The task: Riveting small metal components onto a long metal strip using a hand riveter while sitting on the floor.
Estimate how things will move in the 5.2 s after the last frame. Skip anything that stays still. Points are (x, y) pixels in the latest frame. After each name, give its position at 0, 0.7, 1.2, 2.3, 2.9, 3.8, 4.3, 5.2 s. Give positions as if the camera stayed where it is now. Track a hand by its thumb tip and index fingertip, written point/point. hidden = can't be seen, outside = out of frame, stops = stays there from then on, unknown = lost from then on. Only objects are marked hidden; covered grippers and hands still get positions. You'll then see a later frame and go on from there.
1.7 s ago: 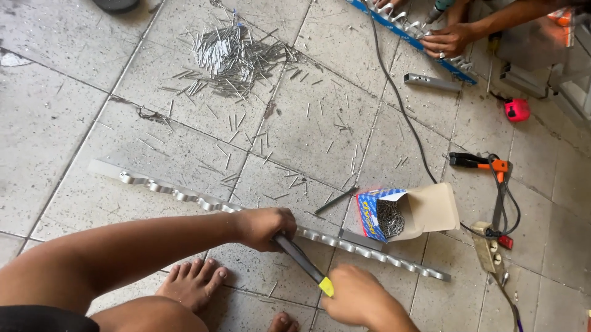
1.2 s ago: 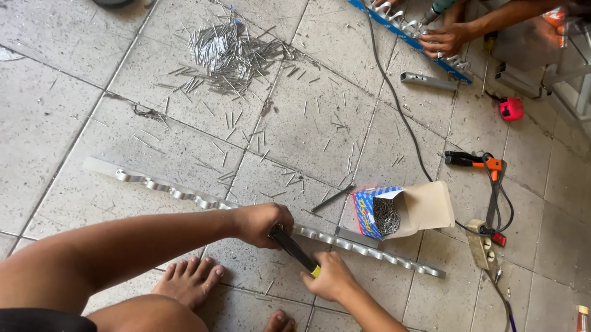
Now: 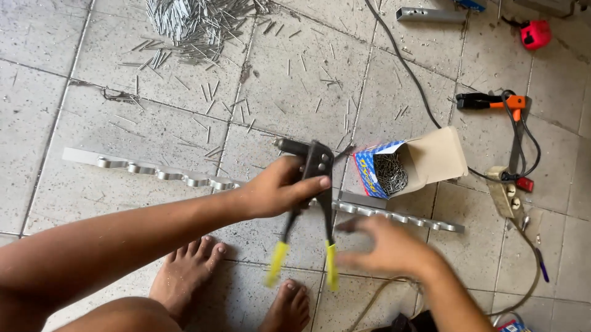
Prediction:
black hand riveter with yellow grips: (310, 196) (275, 240) (291, 238) (360, 201) (357, 197) (301, 230) (292, 227) (291, 227)
long silver metal strip with wavy loops: (268, 193) (268, 193) (268, 193) (268, 193) (268, 193) (277, 196) stops
left hand: (327, 183)/(319, 192) (304, 243)/(294, 227) (298, 247)/(309, 227) (354, 226)/(351, 198) (371, 217)/(353, 192) (250, 199)/(249, 189) (246, 198)/(256, 188) (276, 222)/(289, 213)
right hand: (332, 262)/(337, 229) (391, 180)/(394, 177) (340, 201)/(340, 191) (331, 209)/(322, 208) (314, 215)/(308, 206) (318, 252)/(313, 273) (304, 245)/(308, 267) (313, 266)/(323, 257)

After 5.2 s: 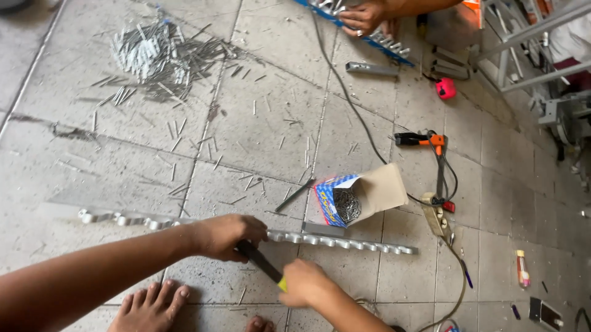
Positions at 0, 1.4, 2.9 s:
black hand riveter with yellow grips: (261, 262) (259, 256) (309, 254)
long silver metal strip with wavy loops: (249, 233) (270, 236) (306, 251)
left hand: (247, 259)/(261, 249) (254, 263)/(263, 253) (289, 232)/(278, 232)
right hand: (283, 300)/(293, 289) (273, 282)/(282, 262) (334, 292)/(336, 274)

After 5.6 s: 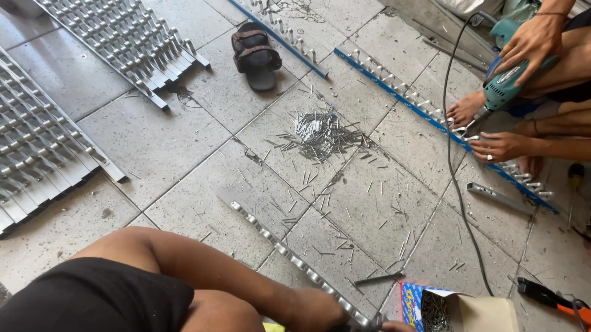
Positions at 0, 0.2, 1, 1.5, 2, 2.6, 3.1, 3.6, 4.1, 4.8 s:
black hand riveter with yellow grips: (356, 326) (377, 306) (385, 299) (336, 331) (331, 327) (336, 320) (341, 323) (346, 323) (340, 324) (335, 317)
long silver metal strip with wavy loops: (328, 290) (332, 279) (332, 279) (339, 291) (339, 294) (359, 293) (371, 300) (364, 301) (361, 305) (356, 306)
small silver blind rivet: hidden (392, 261) (362, 239) hidden hidden hidden hidden hidden hidden hidden
left hand: outside/(332, 328) (386, 323)/(373, 302) (343, 287)/(338, 273) (307, 276)/(310, 272) (308, 274)/(307, 272) (327, 310)/(338, 305) (334, 312)/(350, 308) (332, 316)/(342, 310) (332, 318)/(339, 311) (329, 317)/(335, 306)

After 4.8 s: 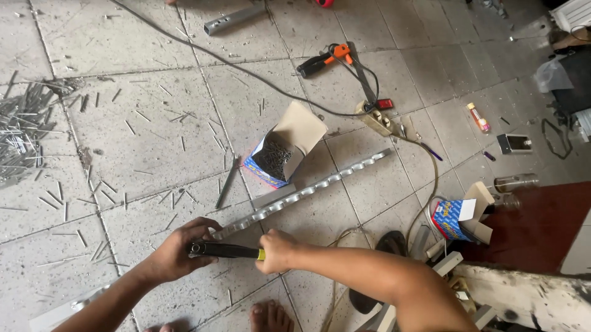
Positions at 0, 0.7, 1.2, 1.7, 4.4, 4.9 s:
black hand riveter with yellow grips: (227, 250) (214, 214) (200, 277) (192, 272) hidden hidden
long silver metal strip with wavy loops: (223, 232) (243, 216) stops
left hand: (219, 262)/(214, 250) (188, 228)/(155, 176) (214, 287)/(210, 265) (204, 275)/(199, 264) unknown
right hand: (260, 265)/(267, 251) (268, 265)/(230, 253) (272, 162)/(274, 157) (278, 171)/(279, 152) unknown

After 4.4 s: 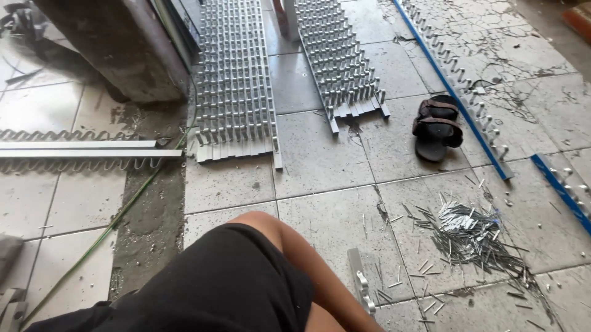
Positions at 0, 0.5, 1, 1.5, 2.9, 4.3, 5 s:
black hand riveter with yellow grips: hidden hidden (398, 278) (348, 267) (344, 261) stops
long silver metal strip with wavy loops: (364, 290) (364, 290) (364, 290) (367, 238) (366, 239) (376, 240) (376, 239)

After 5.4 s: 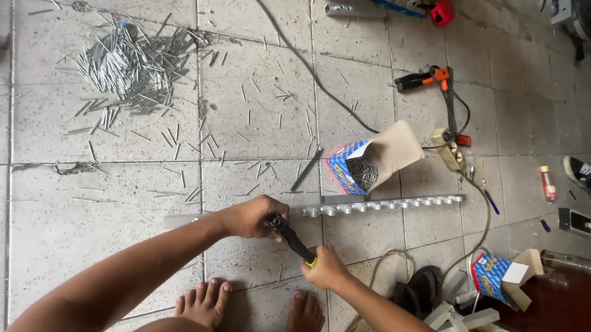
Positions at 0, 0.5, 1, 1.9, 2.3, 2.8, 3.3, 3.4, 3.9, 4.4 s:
black hand riveter with yellow grips: (293, 240) (300, 244) (294, 239) (327, 228) (286, 281) (287, 276) (285, 270) (286, 269) (286, 269) (305, 210)
long silver metal strip with wavy loops: (317, 211) (318, 210) (323, 210) (338, 212) stops
small silver blind rivet: hidden hidden hidden hidden hidden hidden hidden hidden (339, 241) (291, 161)
left hand: (280, 242)/(281, 232) (283, 240)/(282, 231) (285, 241)/(285, 233) (328, 230)/(324, 199) (307, 292)/(294, 281) (306, 291)/(292, 277) (302, 286)/(292, 272) (303, 283)/(292, 269) (305, 281)/(293, 267) (328, 220)/(310, 211)
right hand: (300, 265)/(316, 253) (311, 284)/(317, 272) (303, 260)/(313, 263) (350, 286)/(336, 262) (368, 166)/(364, 164) (355, 167)/(366, 161) (397, 194)/(389, 195) (393, 197)/(389, 194) (339, 248)/(332, 232) (328, 269)/(322, 213)

